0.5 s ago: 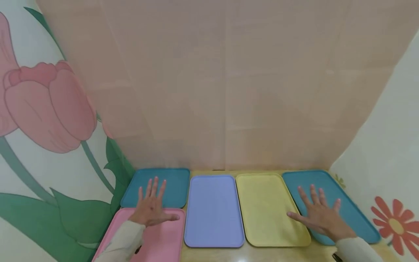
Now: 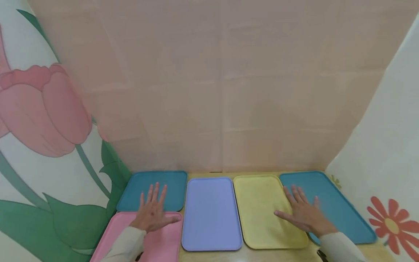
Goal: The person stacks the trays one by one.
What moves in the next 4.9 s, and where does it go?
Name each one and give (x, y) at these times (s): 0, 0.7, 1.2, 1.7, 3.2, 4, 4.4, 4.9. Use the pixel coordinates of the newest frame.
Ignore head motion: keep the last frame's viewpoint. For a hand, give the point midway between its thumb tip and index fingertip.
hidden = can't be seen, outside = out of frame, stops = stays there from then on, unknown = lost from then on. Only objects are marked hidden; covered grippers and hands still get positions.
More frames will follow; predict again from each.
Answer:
left hand: (180, 200) (188, 207) (193, 208) (197, 206) (194, 206) (192, 205) (192, 207) (199, 203)
right hand: (288, 199) (266, 199) (255, 203) (247, 203) (391, 208) (395, 205) (244, 208) (252, 206)

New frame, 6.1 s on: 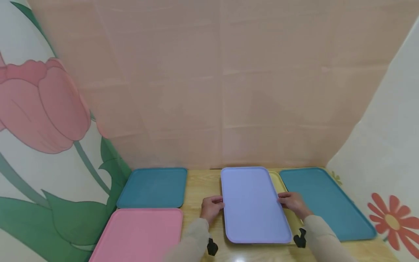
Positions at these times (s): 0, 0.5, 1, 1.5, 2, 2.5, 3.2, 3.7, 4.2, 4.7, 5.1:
lavender tray: (252, 205) (263, 205) (267, 205) (268, 205) (267, 206) (264, 207) (248, 208) (238, 210) (230, 210) stops
yellow tray: (284, 198) (284, 198) (284, 198) (284, 198) (284, 198) (266, 246) (251, 248) (240, 249) (233, 249) stops
left hand: (232, 202) (243, 204) (248, 204) (249, 205) (248, 205) (244, 205) (228, 205) (218, 206) (211, 206) (210, 204) (218, 200)
right hand: (286, 199) (297, 198) (301, 199) (302, 198) (301, 200) (297, 200) (282, 203) (271, 205) (264, 205) (265, 205) (283, 199)

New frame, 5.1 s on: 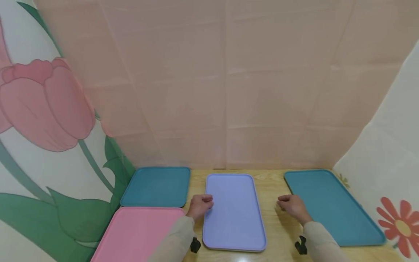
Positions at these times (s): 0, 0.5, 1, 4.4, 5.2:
teal tray: (331, 207) (331, 207) (328, 207) (299, 206) (286, 201)
left hand: (220, 200) (243, 199) (256, 202) (276, 206) (262, 201)
right hand: (287, 201) (311, 206) (307, 211) (337, 214) (323, 205)

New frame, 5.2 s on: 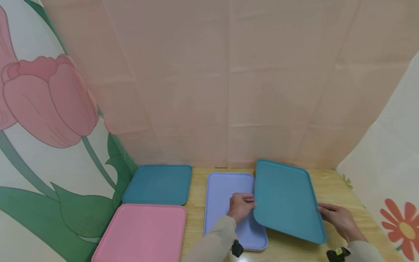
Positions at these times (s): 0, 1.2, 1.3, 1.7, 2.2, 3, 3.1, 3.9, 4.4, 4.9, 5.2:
teal tray: (287, 201) (277, 199) (275, 199) (271, 199) (265, 200) (255, 201) (254, 201) (247, 201) (242, 201) (239, 202) (237, 204)
left hand: (263, 201) (253, 200) (252, 200) (248, 201) (242, 203) (232, 208) (232, 209) (224, 210) (220, 210) (216, 213) (215, 214)
right hand: (325, 206) (315, 204) (314, 203) (310, 203) (304, 202) (294, 204) (292, 203) (285, 202) unknown

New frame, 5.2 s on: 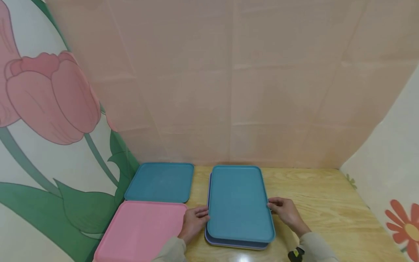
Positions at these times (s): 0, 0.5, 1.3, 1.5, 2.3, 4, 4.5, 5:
left hand: (217, 212) (215, 215) (215, 217) (215, 217) (215, 217) (164, 209) (137, 214) (128, 214)

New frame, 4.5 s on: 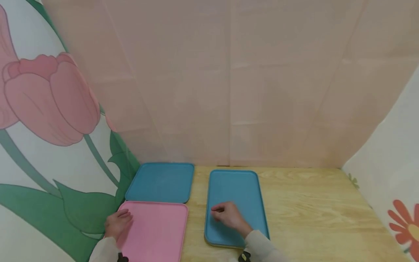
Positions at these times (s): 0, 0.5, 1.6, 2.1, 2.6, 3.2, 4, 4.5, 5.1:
pink tray: (145, 233) (145, 233) (146, 233) (153, 225) (158, 219) (182, 211) (208, 206) (221, 206) (231, 206)
left hand: (138, 214) (129, 215) (116, 225) unknown
right hand: (219, 213) (201, 230) (190, 245) unknown

